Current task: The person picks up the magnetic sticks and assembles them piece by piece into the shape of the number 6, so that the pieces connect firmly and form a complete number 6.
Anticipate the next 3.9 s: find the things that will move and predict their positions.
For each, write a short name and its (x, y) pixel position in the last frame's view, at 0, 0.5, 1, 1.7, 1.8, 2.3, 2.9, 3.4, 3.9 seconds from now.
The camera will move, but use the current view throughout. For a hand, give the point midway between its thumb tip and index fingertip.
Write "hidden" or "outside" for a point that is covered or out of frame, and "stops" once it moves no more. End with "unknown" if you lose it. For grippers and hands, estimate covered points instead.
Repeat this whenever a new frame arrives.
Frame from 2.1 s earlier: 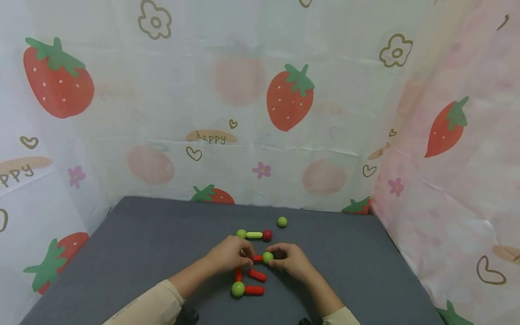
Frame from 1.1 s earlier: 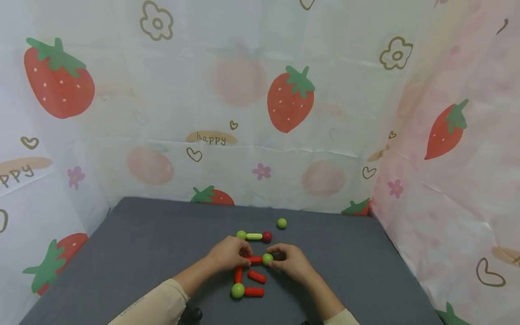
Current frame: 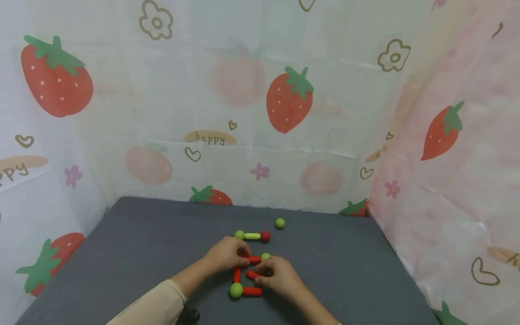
red magnetic stick: (254, 275) (254, 276) (256, 274) (271, 269) (273, 269) (274, 269) (272, 272) stops
right hand: (252, 268) (252, 269) (253, 267) (268, 264) (270, 264) (271, 264) (268, 265) stops

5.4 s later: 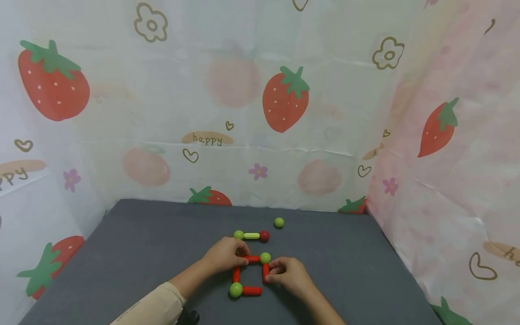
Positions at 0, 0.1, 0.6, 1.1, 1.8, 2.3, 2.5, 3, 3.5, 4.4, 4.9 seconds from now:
left hand: (247, 253) (247, 252) (246, 262) (248, 279) (248, 286) (249, 284) stops
right hand: (264, 266) (263, 265) (263, 265) (263, 265) (263, 266) (264, 266) (264, 265) (274, 230) (278, 217) stops

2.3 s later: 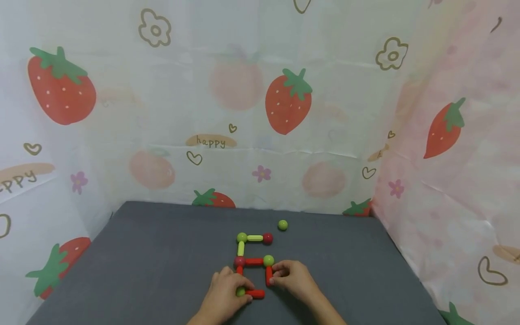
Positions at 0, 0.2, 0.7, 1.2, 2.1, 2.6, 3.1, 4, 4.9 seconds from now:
green magnetic ball: (283, 225) (283, 225) (283, 225) (283, 225) (282, 225) (283, 224) (283, 222) (283, 254) (276, 278)
right hand: (267, 268) (268, 267) (278, 233) (281, 219) (279, 220) (279, 219) (279, 217) (278, 248) (271, 270)

